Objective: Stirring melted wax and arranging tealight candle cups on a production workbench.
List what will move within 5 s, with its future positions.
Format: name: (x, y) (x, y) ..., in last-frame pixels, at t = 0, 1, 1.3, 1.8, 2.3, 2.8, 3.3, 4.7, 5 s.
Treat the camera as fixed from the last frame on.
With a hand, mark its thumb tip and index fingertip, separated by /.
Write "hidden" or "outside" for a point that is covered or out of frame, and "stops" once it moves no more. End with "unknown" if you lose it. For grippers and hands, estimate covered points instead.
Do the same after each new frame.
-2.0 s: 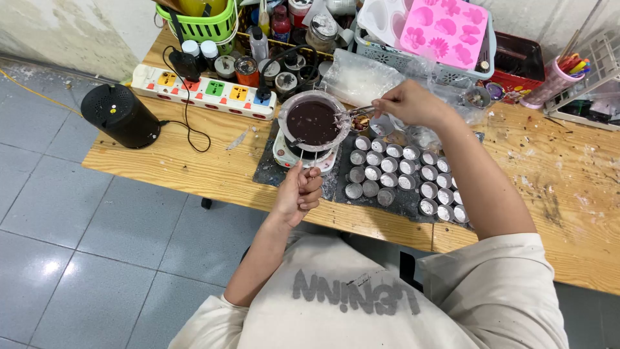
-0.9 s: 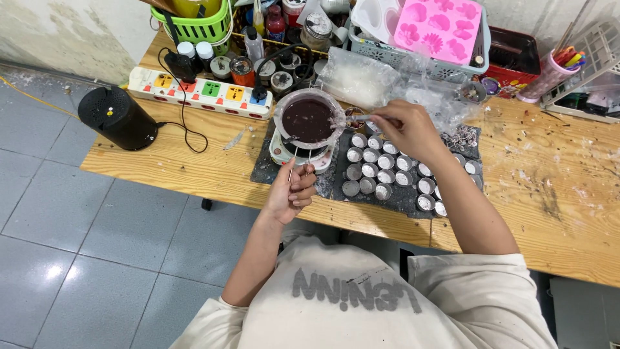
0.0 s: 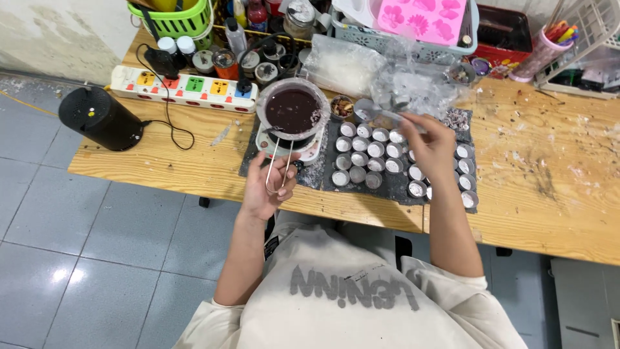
metal tweezers: (397, 117) (487, 173) (488, 165) stops
left hand: (260, 152)/(298, 158) (350, 185)/(350, 175) (375, 189)/(372, 175) (394, 174)/(389, 149) (392, 162)/(383, 137) (388, 161)/(377, 138) (386, 162)/(374, 139) (373, 164)/(361, 140) (373, 162)/(360, 140)
right hand: (405, 124)/(402, 115) (487, 184)/(491, 181) (443, 180)/(450, 174) (410, 156)/(411, 147) (397, 125)/(384, 117) (381, 125)/(381, 119) (382, 125)/(382, 118) (396, 136)/(396, 129) (407, 142)/(406, 135)

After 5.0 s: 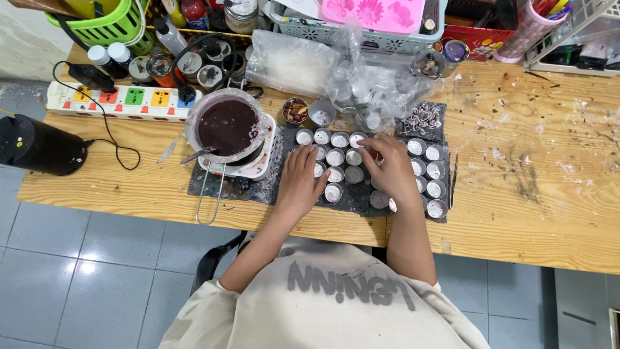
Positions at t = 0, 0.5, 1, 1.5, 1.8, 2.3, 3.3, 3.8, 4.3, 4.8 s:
left hand: (328, 173)/(314, 148) (325, 173)/(317, 148) (326, 175)/(319, 152) (324, 177)/(318, 154) (324, 177)/(317, 155) (340, 187)/(338, 163) (363, 160)/(365, 157) (351, 200)/(356, 183) (374, 166)/(362, 131) (373, 156)/(363, 126)
right hand: (360, 151)/(359, 144) (347, 149)/(347, 140) (283, 101)/(278, 103) (280, 101)/(283, 98) (284, 100)/(281, 94) (340, 106)/(341, 94) (390, 188)/(395, 183) (389, 190)/(392, 176) (415, 175)/(429, 152) (419, 164)/(428, 138)

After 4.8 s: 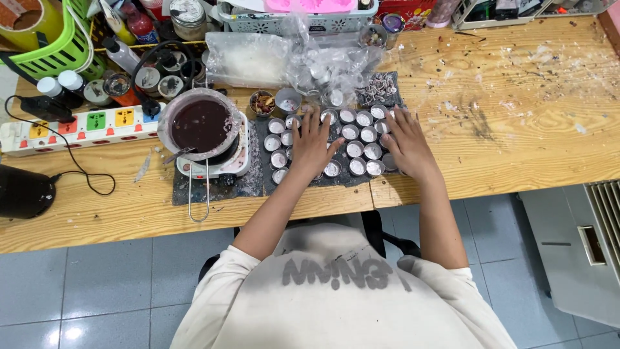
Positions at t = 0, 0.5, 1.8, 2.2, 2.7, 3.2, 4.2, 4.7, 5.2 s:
left hand: (342, 140)/(327, 115) (323, 135)/(322, 126) (362, 169)/(358, 135) (379, 179)/(378, 135) (386, 177)/(386, 138) (383, 179)/(382, 146) (312, 185)/(308, 162) (313, 161)/(294, 136) (310, 158)/(294, 136)
right hand: (383, 137)/(386, 113) (339, 157)/(332, 146) (408, 134)/(410, 112) (405, 149)/(409, 125) (408, 176)/(412, 160) (401, 167)/(411, 149) (321, 155)/(320, 128) (320, 158)/(316, 143) (317, 146)/(310, 130)

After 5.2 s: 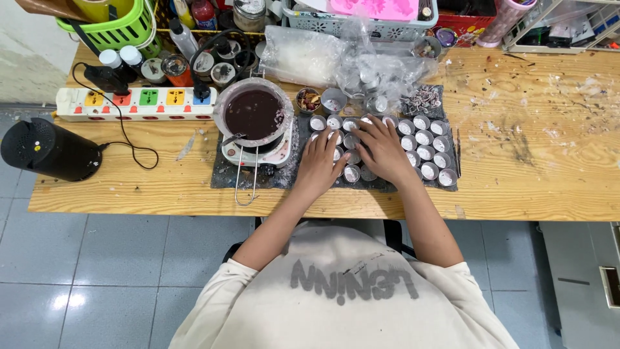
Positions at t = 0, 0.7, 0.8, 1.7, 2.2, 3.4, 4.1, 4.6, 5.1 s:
metal tweezers: (458, 152) (458, 152) (458, 152) (467, 150) (386, 110) (361, 109) stops
left hand: (348, 156)/(334, 132) (355, 137)/(340, 115) (354, 136)/(341, 116) (349, 122)/(341, 103) (343, 114)/(337, 92) stops
right hand: (357, 146)/(352, 129) (368, 100)/(358, 89) (370, 100)/(358, 90) (461, 157)/(470, 160) (391, 118)/(387, 106) (367, 113)/(371, 111) (364, 113)/(363, 112) (369, 116)/(373, 120) (364, 117)/(370, 118)

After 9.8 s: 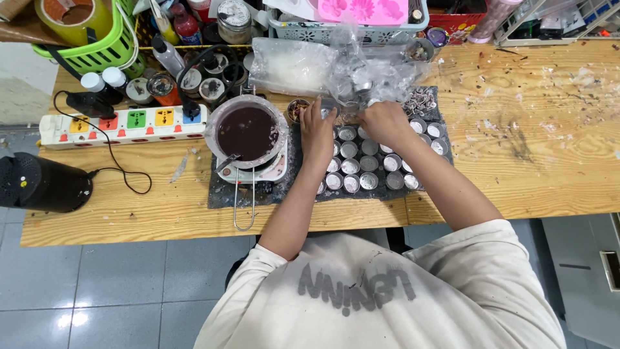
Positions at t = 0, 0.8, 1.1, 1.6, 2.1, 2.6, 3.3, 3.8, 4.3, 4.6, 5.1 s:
metal tweezers: (351, 115) (348, 114) (356, 118) (348, 115) (355, 119) (357, 118) (270, 137) (277, 129) (293, 124) (332, 133) (467, 149)
left hand: (326, 124)/(334, 109) (329, 121)/(335, 111) (325, 122)/(334, 109) (326, 124)/(333, 112) (331, 124)/(330, 107) (332, 139)/(324, 109) (237, 147)/(231, 133) (261, 134)/(255, 129) (239, 127)/(232, 132) (233, 127)/(230, 129) (235, 130)/(234, 130)
right hand: (360, 122)/(365, 121) (358, 119)/(361, 116) (367, 126)/(372, 122) (352, 123)/(352, 114) (363, 125)/(361, 118) (368, 125)/(366, 117) (272, 143)/(269, 132) (276, 135)/(275, 126) (294, 135)/(294, 120) (325, 142)/(326, 124) (464, 151)/(469, 143)

